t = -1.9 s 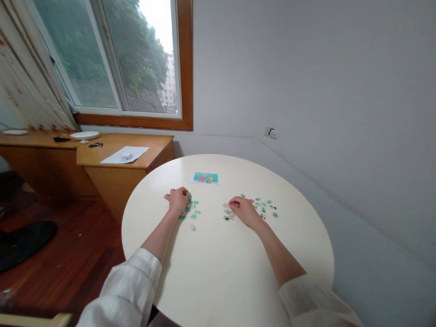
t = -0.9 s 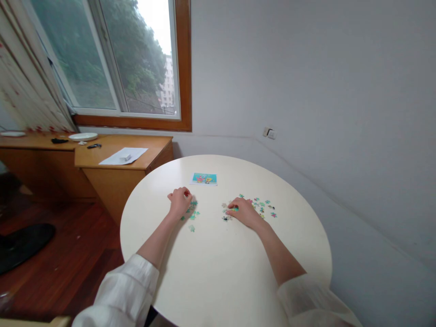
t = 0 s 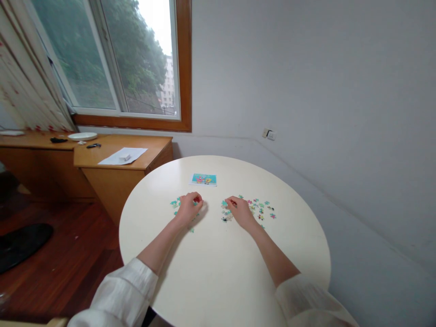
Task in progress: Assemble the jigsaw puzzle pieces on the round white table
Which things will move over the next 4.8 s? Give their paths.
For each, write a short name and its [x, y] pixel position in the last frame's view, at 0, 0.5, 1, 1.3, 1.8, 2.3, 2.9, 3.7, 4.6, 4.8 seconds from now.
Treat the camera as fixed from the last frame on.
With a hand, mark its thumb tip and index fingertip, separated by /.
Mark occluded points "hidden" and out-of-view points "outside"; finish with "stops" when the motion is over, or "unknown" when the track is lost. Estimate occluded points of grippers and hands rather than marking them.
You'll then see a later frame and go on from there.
turquoise puzzle piece: [224, 203] [214, 209] [207, 214] [206, 216] [205, 217] [205, 217] hidden hidden hidden hidden
turquoise puzzle piece: hidden hidden hidden hidden hidden [225, 204] [224, 204] [215, 212] [202, 207] [201, 209]
left hand: [201, 202]/[202, 203] [214, 207]/[215, 208] [206, 210]/[207, 213] [206, 213]/[207, 216] [206, 215]/[204, 215] [202, 210]/[203, 212] [204, 216]/[205, 216] [211, 210]/[212, 213] [202, 204]/[201, 210] [200, 206]/[198, 210]
right hand: [226, 200]/[225, 207] [214, 206]/[213, 211] [227, 206]/[224, 207] [228, 206]/[225, 206] [225, 207]/[224, 207] [227, 201]/[227, 208] [226, 201]/[226, 209] [217, 209]/[215, 215] [225, 206]/[224, 208] [226, 207]/[225, 210]

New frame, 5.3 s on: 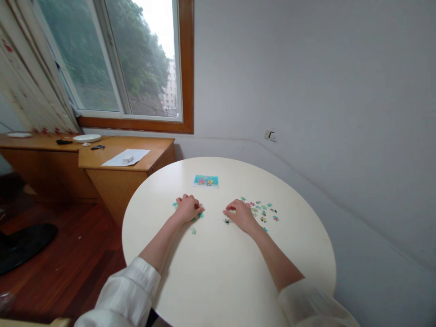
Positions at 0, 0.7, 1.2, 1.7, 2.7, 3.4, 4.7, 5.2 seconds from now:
right hand: [225, 211]/[227, 211] [237, 205]/[235, 207] [233, 207]/[235, 207] [239, 201]/[244, 204] [258, 222]/[258, 219] [239, 207]/[237, 207] [255, 195]/[251, 199] [256, 200]/[251, 199]

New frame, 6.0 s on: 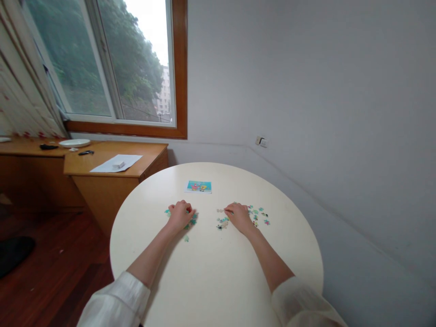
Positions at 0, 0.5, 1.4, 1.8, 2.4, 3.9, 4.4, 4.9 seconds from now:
turquoise puzzle piece: hidden hidden [227, 208] [208, 214] [194, 203] hidden hidden hidden
left hand: [194, 210]/[191, 215] [194, 210]/[191, 215] [194, 209]/[192, 215] [204, 211]/[205, 214] [192, 201]/[191, 204] [209, 206]/[208, 217] [206, 206]/[205, 214] [208, 209]/[208, 217]
right hand: [227, 211]/[224, 213] [225, 212]/[224, 213] [228, 205]/[225, 206] [210, 210]/[210, 211] [224, 210]/[220, 209] [212, 210]/[212, 213] [214, 208]/[211, 208] [215, 207]/[213, 210]

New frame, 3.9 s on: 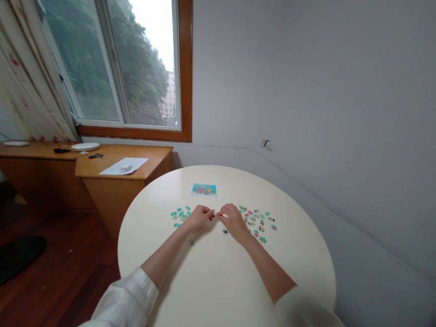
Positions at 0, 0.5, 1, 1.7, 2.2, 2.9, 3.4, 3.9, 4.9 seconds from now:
pale green puzzle piece: [217, 214] [211, 214] [216, 214] [235, 212] [234, 211] hidden hidden hidden hidden
right hand: [217, 214]/[218, 217] [219, 212]/[216, 212] [220, 211]/[218, 214] [235, 210]/[238, 214] [236, 209]/[236, 215] [236, 209]/[239, 216] [234, 217]/[236, 218] [234, 220]/[234, 217] [241, 214]/[236, 216]

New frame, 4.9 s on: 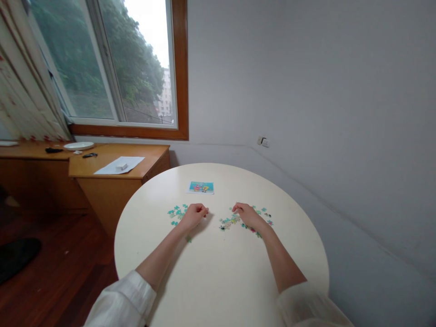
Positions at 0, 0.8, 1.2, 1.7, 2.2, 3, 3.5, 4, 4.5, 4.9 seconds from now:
yellow-green puzzle piece: hidden [233, 214] [237, 206] [256, 207] [274, 212] [274, 215] stops
turquoise puzzle piece: hidden hidden hidden hidden hidden hidden [247, 205] [243, 207] [237, 206] [215, 213]
left hand: [209, 208]/[206, 216] [204, 202]/[201, 210] [195, 196]/[195, 203] [195, 197]/[195, 204] [195, 198]/[195, 205] [196, 198]/[196, 205] [198, 200]/[197, 207] [198, 200]/[198, 208] [199, 200]/[198, 208] [209, 209]/[208, 216]
right hand: [238, 210]/[233, 213] [233, 218]/[235, 222] [239, 204]/[239, 212] [258, 205]/[258, 211] [276, 210]/[275, 216] [275, 208]/[277, 217] [247, 207]/[244, 196] [242, 207]/[242, 195] [238, 206]/[237, 204] [218, 214]/[216, 211]

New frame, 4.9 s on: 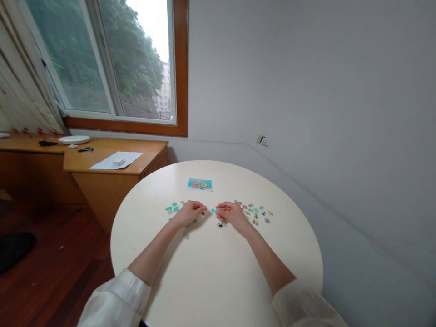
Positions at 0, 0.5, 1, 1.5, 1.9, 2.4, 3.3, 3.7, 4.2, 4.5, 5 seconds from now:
turquoise puzzle piece: [213, 211] [210, 215] [205, 233] [202, 235] [199, 234] [199, 234] [199, 234] hidden hidden hidden hidden
left hand: [207, 207]/[206, 214] [210, 212]/[206, 221] [203, 229]/[199, 233] [201, 233]/[193, 233] [200, 233]/[192, 233] [199, 234]/[191, 229] [209, 218]/[208, 221] unknown
right hand: [216, 211]/[214, 208] [215, 211]/[214, 209] [225, 213]/[221, 213] [220, 218]/[222, 217] [219, 218]/[220, 218] [220, 218]/[218, 218] [223, 211]/[220, 210] [243, 203]/[239, 200] [265, 220]/[265, 221] [267, 228]/[269, 226] [262, 221]/[271, 223]

